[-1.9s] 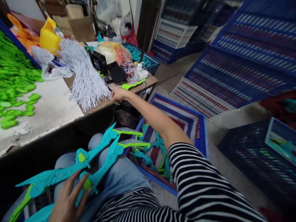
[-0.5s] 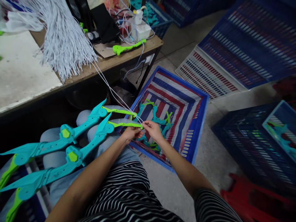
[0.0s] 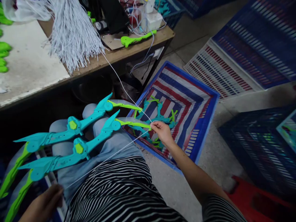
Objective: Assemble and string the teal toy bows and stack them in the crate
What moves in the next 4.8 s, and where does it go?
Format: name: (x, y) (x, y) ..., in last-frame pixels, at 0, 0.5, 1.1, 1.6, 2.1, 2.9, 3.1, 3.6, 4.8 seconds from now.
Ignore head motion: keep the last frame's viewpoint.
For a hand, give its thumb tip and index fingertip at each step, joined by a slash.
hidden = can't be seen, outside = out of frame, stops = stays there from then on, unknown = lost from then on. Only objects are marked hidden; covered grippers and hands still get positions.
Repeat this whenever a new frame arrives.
teal toy bow with green tips: (74, 126) (74, 126) (74, 126) (73, 125) (73, 125) (74, 124) (75, 124) (91, 118) (76, 126)
teal toy bow with green tips: (80, 149) (80, 149) (87, 163) (82, 159) stops
white bowstring: (124, 89) (123, 87) (121, 78) (125, 102) (126, 103) (100, 128) (86, 141) (68, 155) (50, 149)
white bowstring: (127, 113) (146, 150) stops
right hand: (150, 124)/(150, 126) (152, 125)/(152, 126) (143, 106)/(142, 108) (141, 108)/(139, 109) (141, 110)/(139, 111) (140, 115)/(141, 104) (128, 112)/(128, 107) (66, 133)/(57, 129) (67, 130)/(64, 126)

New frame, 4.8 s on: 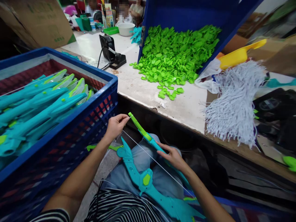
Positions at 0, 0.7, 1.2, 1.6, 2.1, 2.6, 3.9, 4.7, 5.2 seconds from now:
teal toy bow with green tips: (166, 157) (159, 152) (172, 163) (172, 163) (170, 164) (174, 170) (165, 175) stops
teal toy bow with green tips: (146, 181) (146, 181) (146, 181) (146, 181) (146, 181) (146, 181) (146, 192) (157, 212) (158, 214)
white bowstring: (155, 161) (148, 162) (153, 160) (125, 121) (124, 124) (121, 125) (113, 149) stops
white bowstring: (125, 192) (125, 192) (125, 192) hidden hidden hidden (126, 207) (110, 211) (110, 210)
left hand: (129, 118)/(129, 119) (130, 123)/(128, 120) (130, 125)/(129, 124) (127, 118)/(128, 120) (128, 121)/(127, 125) (125, 123)/(123, 127) (95, 179)/(96, 183) (93, 162)/(95, 161) (96, 156)/(99, 150)
right hand: (157, 151)/(154, 142) (133, 121)/(131, 118) (141, 111)/(141, 114) (127, 125)/(126, 127) (128, 124)/(126, 124) (125, 125)/(122, 121) (104, 153)/(102, 146) (112, 165)/(111, 153) (113, 165)/(113, 152)

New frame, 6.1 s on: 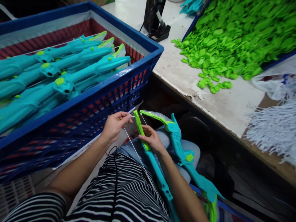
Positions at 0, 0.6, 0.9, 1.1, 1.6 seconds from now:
left hand: (134, 116)/(131, 117) (134, 114)/(133, 116) (135, 114)/(134, 117) (136, 114)/(135, 117) (134, 111)/(135, 111)

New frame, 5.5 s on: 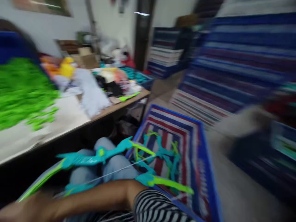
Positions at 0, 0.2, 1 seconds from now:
teal toy bow with green tips: hidden (95, 189) (103, 190)
white bowstring: hidden (90, 221) (98, 221)

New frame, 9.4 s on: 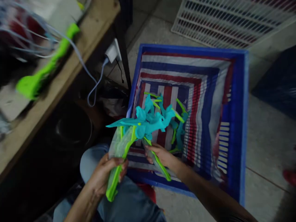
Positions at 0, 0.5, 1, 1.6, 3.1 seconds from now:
teal toy bow with green tips: (142, 115) outside outside outside hidden
teal toy bow with green tips: (158, 121) outside outside outside hidden
teal toy bow with green tips: (149, 108) outside outside stops

